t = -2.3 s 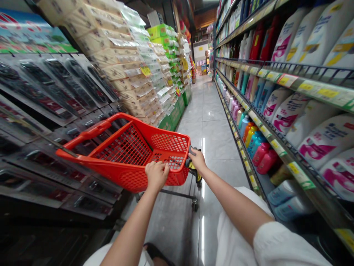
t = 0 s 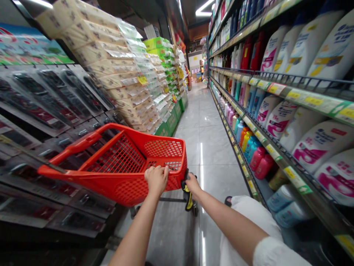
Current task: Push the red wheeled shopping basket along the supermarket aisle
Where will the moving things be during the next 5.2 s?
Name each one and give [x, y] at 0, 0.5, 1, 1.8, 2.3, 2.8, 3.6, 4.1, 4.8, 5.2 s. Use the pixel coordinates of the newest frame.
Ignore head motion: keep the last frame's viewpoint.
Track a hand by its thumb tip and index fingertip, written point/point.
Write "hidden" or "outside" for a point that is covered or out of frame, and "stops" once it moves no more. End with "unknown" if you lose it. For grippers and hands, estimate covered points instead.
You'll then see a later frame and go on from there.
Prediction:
red wheeled shopping basket: [130, 167] [127, 167] [127, 167] [128, 170] [131, 170] [131, 173] [126, 176] [120, 187] [113, 197] [116, 197]
grey and yellow cleaning cloth: [188, 186] [185, 194] [186, 182] [190, 167] [195, 159] [196, 163] [197, 169] [192, 166] [185, 163] [195, 173]
left hand: [167, 167]/[167, 175] [169, 164]/[168, 170] [170, 162]/[169, 169] [171, 170]/[170, 178] [176, 168]/[175, 176] [150, 180]/[149, 177] [144, 179]/[142, 183] [155, 172]/[151, 179] [163, 178]/[157, 185] [163, 176]/[157, 185]

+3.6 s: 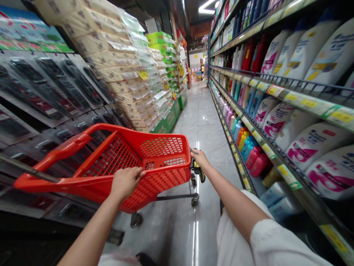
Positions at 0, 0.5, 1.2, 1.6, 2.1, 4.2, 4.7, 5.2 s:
red wheeled shopping basket: [127, 168] [122, 178] [116, 187] [119, 187] [120, 184] [113, 191] [116, 186] [114, 186]
grey and yellow cleaning cloth: [196, 164] [192, 162] [185, 158] [194, 168] [192, 176] [176, 165] [186, 156] hidden
left hand: [145, 172]/[143, 176] [156, 166]/[152, 173] [164, 171]/[158, 178] [165, 169]/[158, 178] [165, 168]/[157, 176] [157, 152]/[160, 170] stops

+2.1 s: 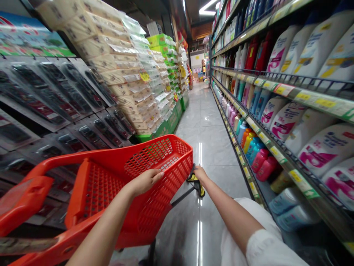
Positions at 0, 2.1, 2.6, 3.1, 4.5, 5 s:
red wheeled shopping basket: [119, 192] [112, 199] [115, 194] [113, 194] [113, 194] [112, 200]
grey and yellow cleaning cloth: [195, 181] [179, 170] [189, 159] hidden [164, 169] [145, 189]
left hand: [167, 174]/[159, 183] [159, 157]/[162, 176] [158, 157]/[161, 174] [158, 156]/[160, 174] [137, 170]/[137, 191] [129, 165]/[139, 186]
right hand: [191, 167]/[188, 165] [178, 163]/[179, 158] [188, 161]/[193, 151] unknown

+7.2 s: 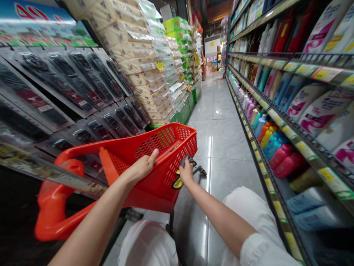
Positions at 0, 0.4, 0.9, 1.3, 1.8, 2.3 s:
grey and yellow cleaning cloth: [183, 170] [178, 177] [173, 182] [174, 178] [177, 192] hidden
left hand: [162, 149]/[159, 168] [161, 149]/[158, 166] [160, 157]/[152, 166] [162, 158]/[153, 167] [161, 157]/[153, 167] [165, 157]/[158, 170]
right hand: [182, 167]/[185, 156] [176, 175]/[182, 161] [171, 184]/[176, 167] [171, 185]/[174, 167] [176, 197]/[175, 186] unknown

